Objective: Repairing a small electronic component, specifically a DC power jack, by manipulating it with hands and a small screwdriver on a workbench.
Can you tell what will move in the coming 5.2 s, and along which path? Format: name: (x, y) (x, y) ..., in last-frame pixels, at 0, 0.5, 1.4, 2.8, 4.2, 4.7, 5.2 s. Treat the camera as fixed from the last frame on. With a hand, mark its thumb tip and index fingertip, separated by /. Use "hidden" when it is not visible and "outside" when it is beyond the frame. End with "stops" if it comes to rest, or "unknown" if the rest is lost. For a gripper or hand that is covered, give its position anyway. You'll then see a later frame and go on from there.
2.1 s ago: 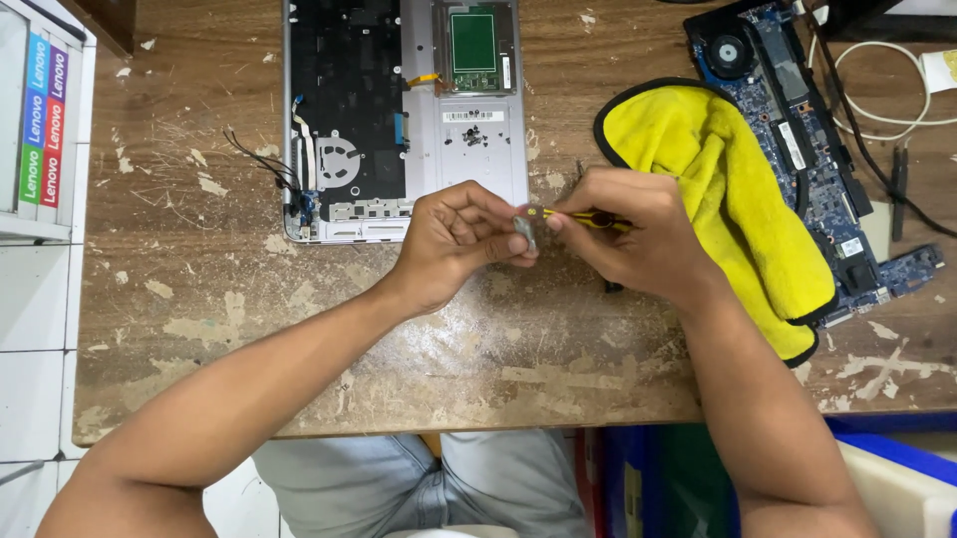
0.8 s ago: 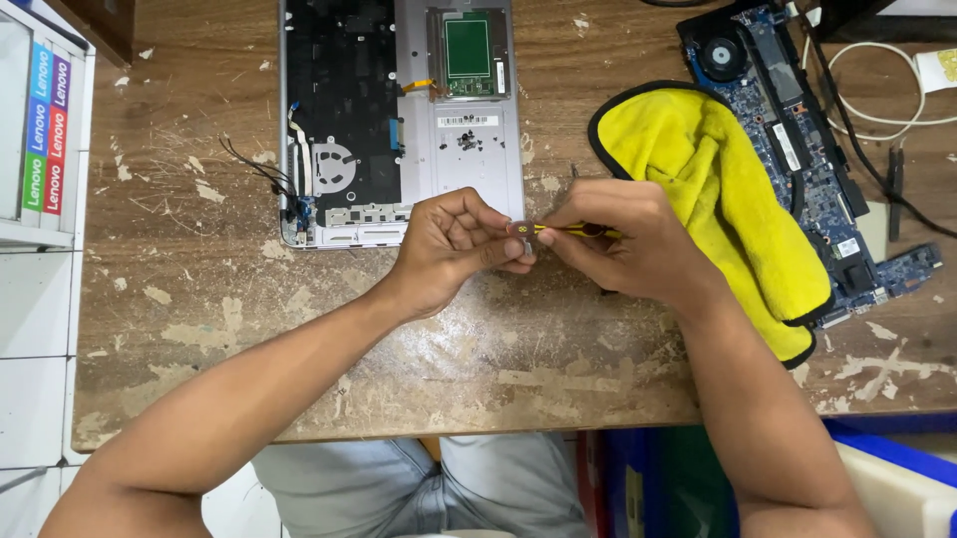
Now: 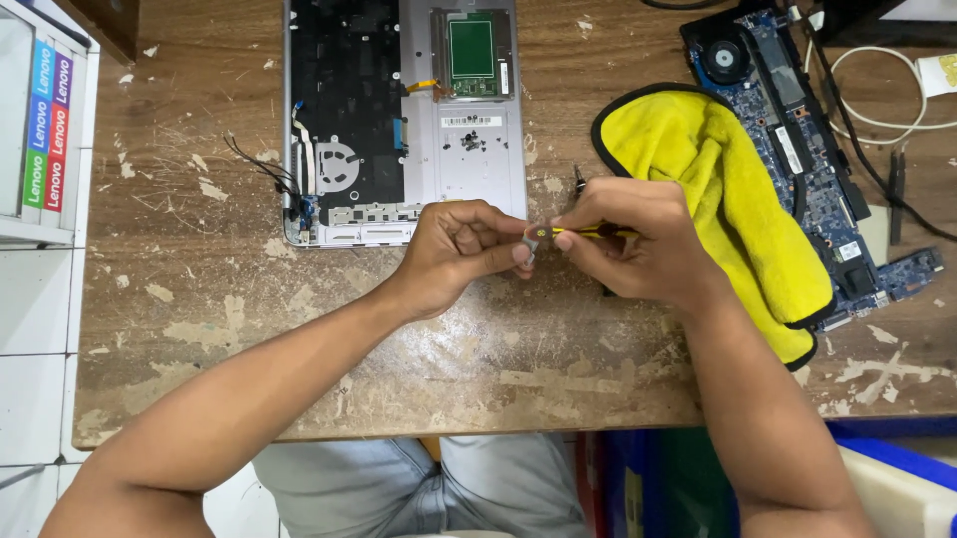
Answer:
small yellow-and-black hand tool: (585, 232) (577, 225) (582, 204) (573, 226) (571, 236) (582, 224) (577, 235)
left hand: (525, 256)/(530, 235) (521, 249)/(524, 230) (518, 242)/(521, 223) (524, 248)/(495, 175) (524, 251)/(524, 213) (523, 253)/(522, 229) (523, 249)/(522, 223)
right hand: (548, 231)/(554, 234) (542, 223)/(548, 233) (550, 200)/(552, 210) (542, 223)/(548, 235) (538, 234)/(544, 241) (548, 222)/(553, 229) (540, 233)/(545, 240)

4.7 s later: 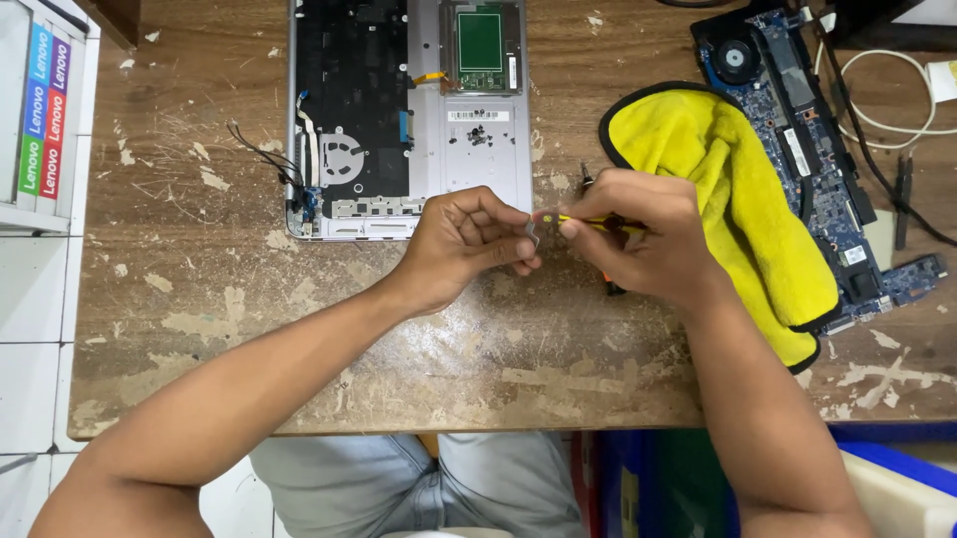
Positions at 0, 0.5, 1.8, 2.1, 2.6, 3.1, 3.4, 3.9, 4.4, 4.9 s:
left hand: (529, 251)/(529, 227) (530, 247)/(529, 221) (528, 240)/(526, 219) (531, 244)/(529, 222) (531, 243)/(529, 221) (531, 241)/(524, 226) (527, 239)/(523, 224) (526, 245)/(522, 232) (522, 237)/(521, 221) (515, 227)/(519, 212)

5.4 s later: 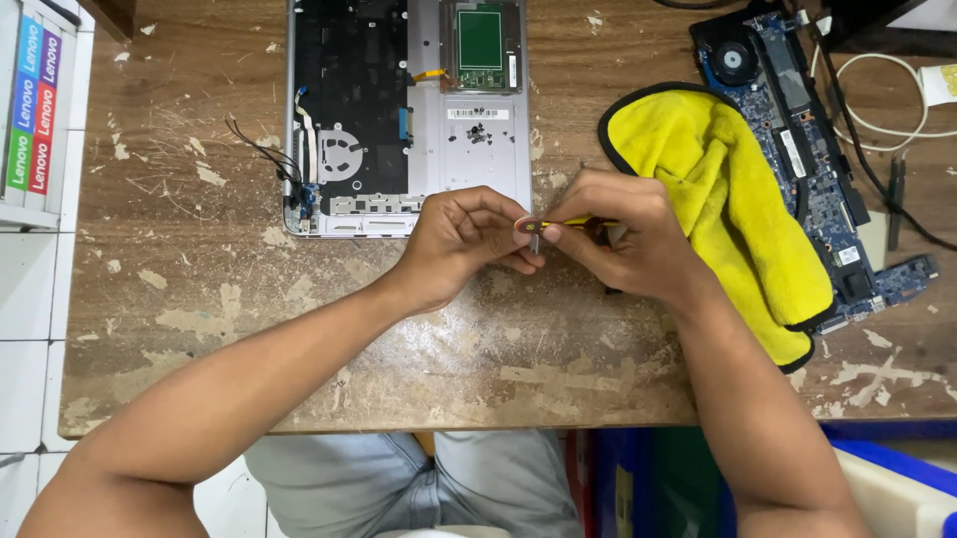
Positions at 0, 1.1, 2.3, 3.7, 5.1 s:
small silver metal bracket: (534, 239) (537, 244) (528, 230) (527, 229) (520, 220)
left hand: (527, 234)/(532, 222) (530, 241)/(532, 230) (520, 225)/(529, 211) (519, 227)/(528, 205) (515, 218)/(519, 188)

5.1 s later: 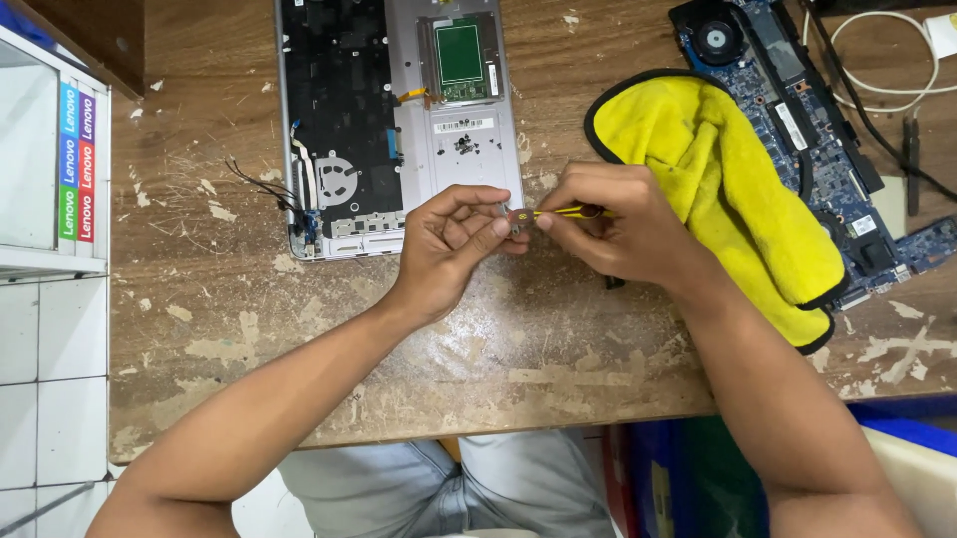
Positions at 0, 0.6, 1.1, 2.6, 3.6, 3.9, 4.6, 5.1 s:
small silver metal bracket: (511, 224) (507, 212) (529, 239) (532, 248) (533, 253) (536, 258) (538, 260) (533, 252)
small yellow-and-black hand tool: (568, 214) (584, 212) (572, 211) (572, 227) (579, 226) (586, 232) (586, 237) (579, 214)
left hand: (506, 223)/(508, 193) (500, 218)/(491, 206) (520, 246)/(494, 208) (525, 249)/(486, 232) stops
right hand: (534, 216)/(539, 226) (550, 213)/(558, 226) (536, 207)/(543, 221) (536, 231)/(544, 243) (549, 224)/(543, 244) (558, 228)/(557, 251) (549, 234)/(543, 257) (546, 220)/(542, 227)

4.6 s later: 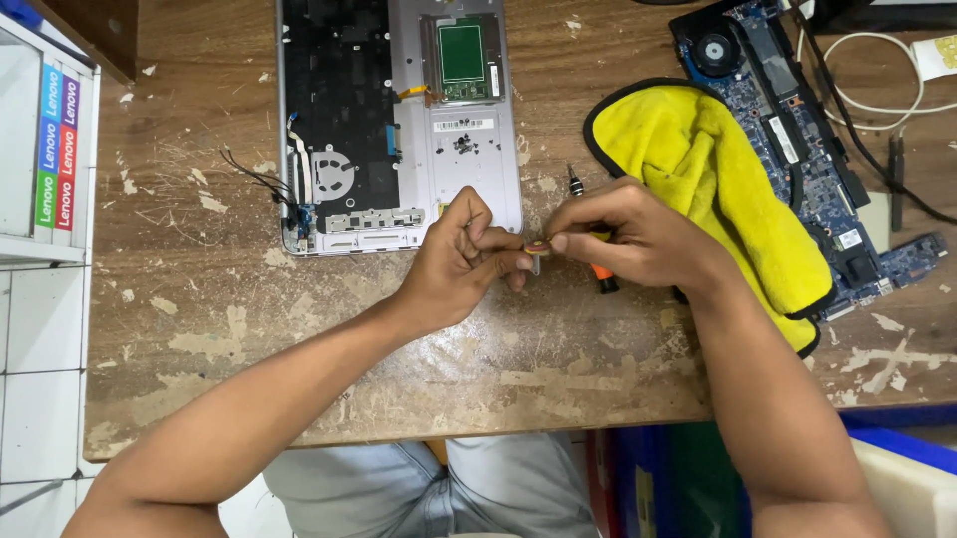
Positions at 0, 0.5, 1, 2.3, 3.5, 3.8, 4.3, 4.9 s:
small silver metal bracket: (535, 262) (530, 253) (528, 249) (526, 243) (512, 220) (512, 220) (511, 218) (525, 237)
small yellow-and-black hand tool: (585, 239) (578, 217) (576, 215) (569, 211) (572, 220) (577, 221) (579, 227) (577, 202)
left hand: (526, 257)/(490, 240) (524, 253)/(485, 235) (519, 248)/(478, 229) (517, 244)/(476, 230) (510, 227)/(483, 197) (511, 227)/(495, 190) (512, 228)/(510, 194) (520, 245)/(505, 206)
right hand: (548, 236)/(541, 258) (545, 221)/(541, 228) (544, 216)/(544, 229) (537, 207)/(536, 220) (542, 225)/(544, 236) (547, 228)/(549, 239) (543, 234)/(552, 246) (549, 200)/(547, 209)

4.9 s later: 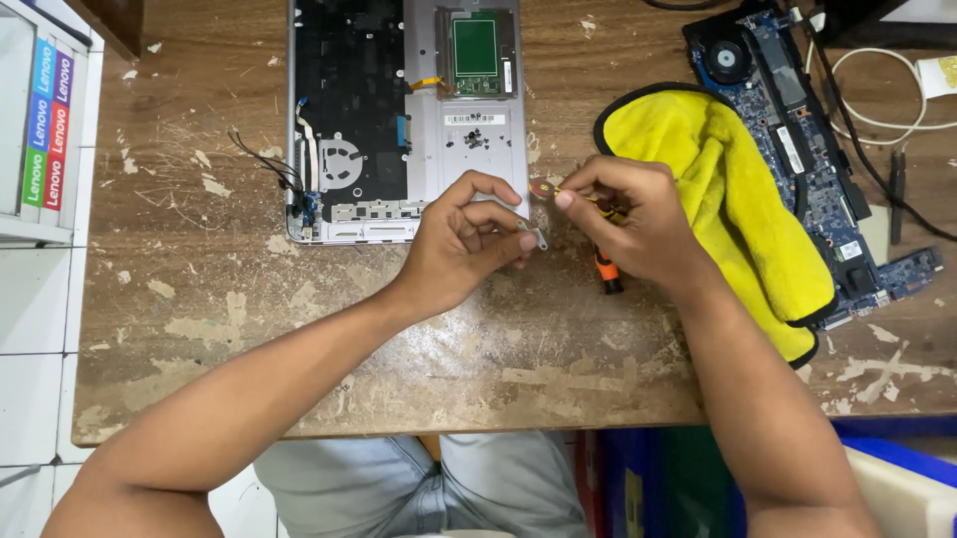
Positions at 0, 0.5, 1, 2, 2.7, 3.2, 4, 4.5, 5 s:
small silver metal bracket: (535, 235) (517, 227) (523, 234) (518, 228) (521, 230) (523, 228) (507, 243) (526, 229) (531, 236)
small yellow-and-black hand tool: (589, 202) (594, 197) (596, 206) (583, 221) (586, 222) (582, 217) (568, 241) (576, 224) (589, 210)
left hand: (530, 243)/(516, 203) (531, 242)/(538, 210) (526, 244)/(519, 217) (530, 237)/(492, 197) (529, 234)/(492, 201) (528, 235)/(493, 199) (514, 249)/(497, 202) (532, 236)/(500, 194) (537, 240)/(502, 193)
right hand: (561, 198)/(559, 207) (562, 193)/(561, 204) (567, 201)/(566, 210) (550, 220)/(553, 234) (556, 223)/(553, 233) (556, 217)/(547, 228) (535, 248)/(535, 256) (545, 225)/(545, 236) (562, 212)/(561, 219)

